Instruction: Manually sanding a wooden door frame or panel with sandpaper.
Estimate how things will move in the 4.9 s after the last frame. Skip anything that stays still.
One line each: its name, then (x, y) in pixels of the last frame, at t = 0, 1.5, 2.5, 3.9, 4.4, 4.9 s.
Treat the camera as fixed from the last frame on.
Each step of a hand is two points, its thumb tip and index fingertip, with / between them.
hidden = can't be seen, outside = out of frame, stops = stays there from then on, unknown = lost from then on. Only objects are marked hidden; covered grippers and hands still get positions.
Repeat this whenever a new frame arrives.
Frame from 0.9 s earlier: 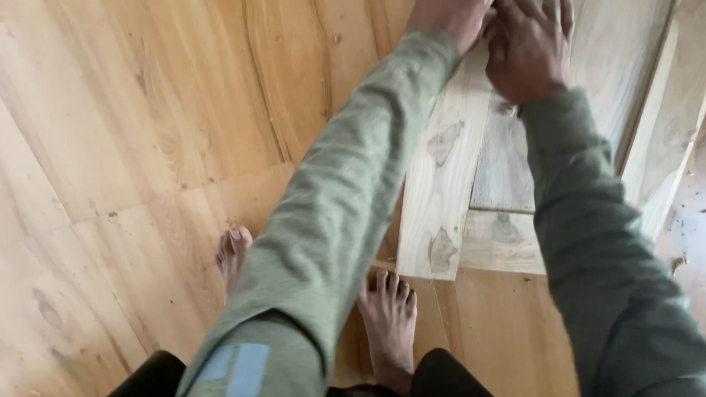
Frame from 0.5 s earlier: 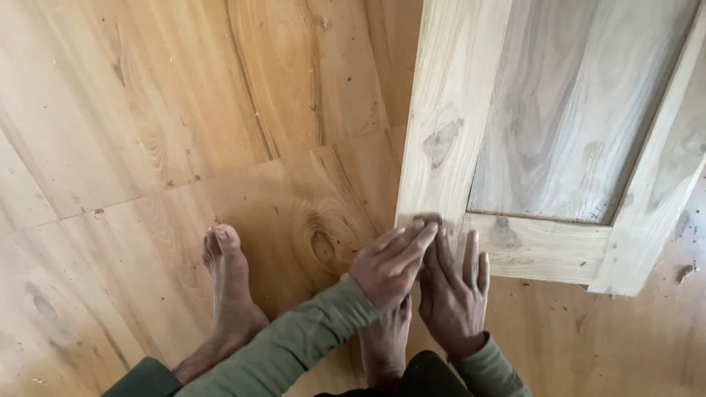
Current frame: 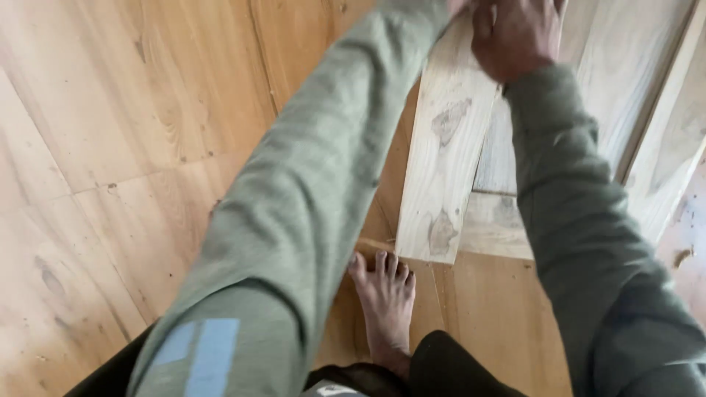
small reddish-brown sandpaper piece: hidden (469, 227) (515, 139) hidden (572, 117) hidden
left hand: (466, 17)/(467, 9) (449, 255)/(469, 231) (502, 170)/(512, 142) outside (591, 185)/(585, 96) outside
right hand: (485, 18)/(482, 3) (441, 266)/(474, 232) (495, 188)/(523, 140) outside (553, 179)/(576, 131) outside

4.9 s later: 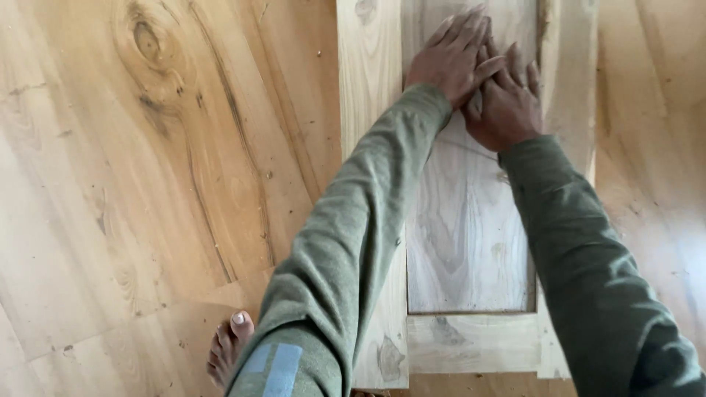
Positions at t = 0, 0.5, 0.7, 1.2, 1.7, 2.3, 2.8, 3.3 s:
small reddish-brown sandpaper piece: hidden hidden hidden (487, 96) (431, 189) (421, 242) (474, 117) (459, 258)
left hand: (500, 61)/(479, 14) (527, 320)/(511, 256) (524, 258)/(512, 190) (515, 136)/(485, 81) (444, 251)/(435, 184) (440, 316)/(423, 239) (499, 182)/(474, 122) (452, 328)/(467, 285)
right hand: (462, 102)/(478, 49) (491, 311)/(510, 273) (494, 249)/(508, 210) (466, 158)/(486, 104) (411, 253)/(427, 207) (404, 312)/(411, 266) (451, 193)/(465, 154) (458, 351)/(477, 315)

